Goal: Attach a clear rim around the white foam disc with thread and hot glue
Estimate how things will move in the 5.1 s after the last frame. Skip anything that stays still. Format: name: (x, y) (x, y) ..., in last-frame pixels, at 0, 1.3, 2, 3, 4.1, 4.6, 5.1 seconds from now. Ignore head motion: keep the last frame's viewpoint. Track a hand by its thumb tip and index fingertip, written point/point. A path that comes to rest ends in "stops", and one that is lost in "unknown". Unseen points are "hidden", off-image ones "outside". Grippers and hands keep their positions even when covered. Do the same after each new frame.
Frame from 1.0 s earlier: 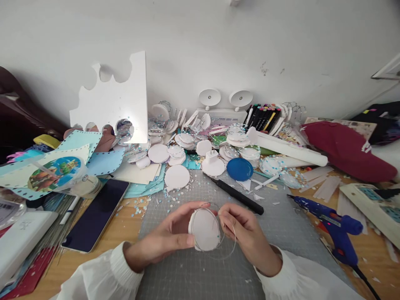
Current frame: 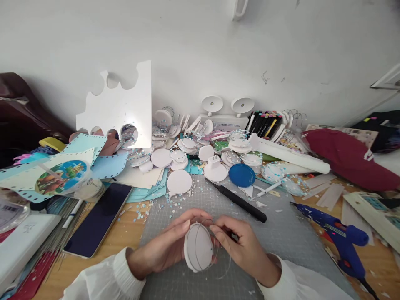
white foam disc: (199, 247) (198, 249) (196, 238) (200, 253) (199, 245) (199, 239) (200, 241)
thin coiled silver wire: (219, 254) (217, 255) (211, 244) (211, 252) (210, 248) (208, 242) (209, 243)
left hand: (191, 223)/(211, 218) (198, 246)/(212, 224) (192, 224)/(209, 209) (203, 236)/(218, 232) (198, 243)/(213, 219) (194, 244)/(210, 213) (200, 250)/(210, 217)
right hand: (212, 227)/(219, 244) (209, 228)/(215, 247) (218, 230)/(215, 229) (219, 238)/(209, 235) (224, 262)/(206, 256) (217, 249)/(207, 253) (219, 255)/(208, 257)

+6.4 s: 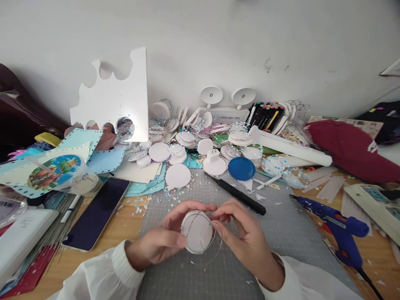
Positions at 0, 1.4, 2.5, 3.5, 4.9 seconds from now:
white foam disc: (197, 232) (203, 231) (205, 231) (205, 266) (202, 228)
thin coiled silver wire: (209, 239) (206, 233) (209, 241) (192, 266) (217, 233)
left hand: (188, 246)/(204, 208) (198, 219)/(205, 228) (201, 217)/(202, 218) (201, 239)/(210, 245) (200, 259)/(202, 208)
right hand: (214, 222)/(214, 220) (212, 223)/(209, 231) (214, 218)/(212, 224) (212, 256)/(217, 256) (217, 212)/(214, 218)

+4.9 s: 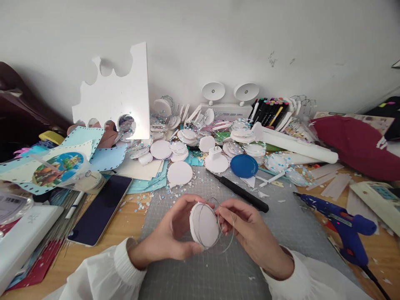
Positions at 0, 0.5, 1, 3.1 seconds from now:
white foam disc: (204, 225) (193, 205) (194, 213) (194, 211)
thin coiled silver wire: (219, 229) (195, 205) (197, 213) (202, 201)
blue hot glue gun: (344, 223) (344, 223) (355, 232) (247, 213)
left hand: (202, 255)/(204, 204) (182, 206)/(195, 192) (181, 216)/(198, 196) (184, 236)/(190, 194)

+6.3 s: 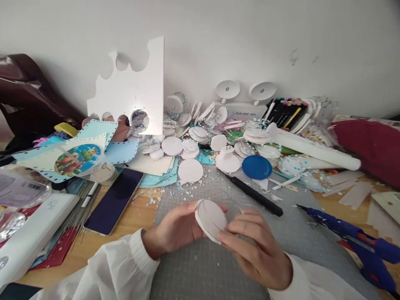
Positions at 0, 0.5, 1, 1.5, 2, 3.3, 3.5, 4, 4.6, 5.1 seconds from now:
white foam disc: (211, 221) (216, 230) (216, 229) (215, 219) (220, 225) (212, 215) (210, 209) (218, 232) (218, 214) (217, 220)
thin coiled silver wire: (225, 217) (236, 223) (236, 225) (234, 219) (233, 231) (219, 220) (219, 216) (233, 231) (227, 220) (224, 227)
left hand: (197, 201)/(225, 210) (201, 210)/(230, 219) (202, 211)/(229, 215) (201, 217)/(224, 200) (212, 249)/(224, 202) (204, 219)/(212, 196) (200, 221)/(207, 193) (202, 204)/(224, 197) (219, 240)/(215, 191) (212, 222)/(218, 195)

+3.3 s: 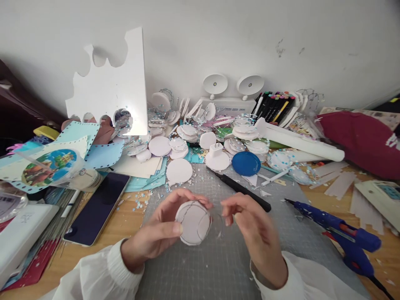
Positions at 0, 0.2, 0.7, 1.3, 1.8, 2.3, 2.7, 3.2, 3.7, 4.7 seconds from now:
white foam disc: (193, 223) (190, 216) (199, 241) (201, 220) (200, 227) (203, 230) (204, 232) (203, 230) (198, 221) (211, 256)
thin coiled silver wire: (201, 227) (199, 224) (215, 238) (209, 226) (206, 234) (208, 236) (209, 236) (209, 234) (210, 220) (221, 261)
left hand: (183, 228)/(195, 201) (179, 231)/(189, 198) (182, 212)/(208, 201) (201, 248)/(198, 195) (192, 230)/(202, 199) (192, 234)/(205, 207) (195, 232)/(207, 209) (193, 231)/(205, 209) (184, 220)/(200, 201) (195, 232)/(199, 233)
right hand: (229, 215)/(219, 209) (219, 227)/(214, 227) (226, 218)/(220, 224) (229, 248)/(219, 240) (223, 250)/(211, 248) (223, 257)/(209, 259) (223, 255)/(209, 259) (219, 254)/(204, 257) (233, 241)/(223, 244) (218, 234)/(218, 233)

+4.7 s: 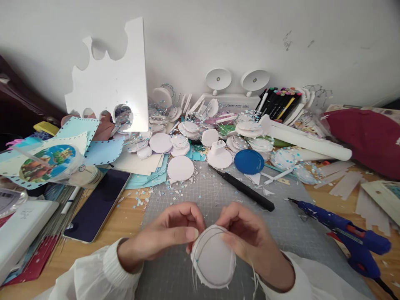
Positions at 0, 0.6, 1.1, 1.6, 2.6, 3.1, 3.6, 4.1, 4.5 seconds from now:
white foam disc: (214, 257) (214, 252) (219, 247) (209, 231) (189, 234) (188, 231) (188, 227) (187, 228) (192, 239)
thin coiled silver wire: (224, 262) (219, 271) (231, 264) (224, 236) (209, 239) (208, 240) (205, 236) (204, 235) (205, 248)
left hand: (198, 232)/(201, 233) (204, 243)/(194, 248) (202, 237)/(194, 258) (197, 220)/(187, 241) (208, 295)/(203, 213) outside/(206, 201) (212, 286)/(206, 207) (207, 272)/(207, 211) (210, 285)/(212, 230)
right hand: (220, 234)/(220, 233) (220, 228)/(216, 226) (220, 230)/(225, 250) (214, 219)/(202, 230) unknown

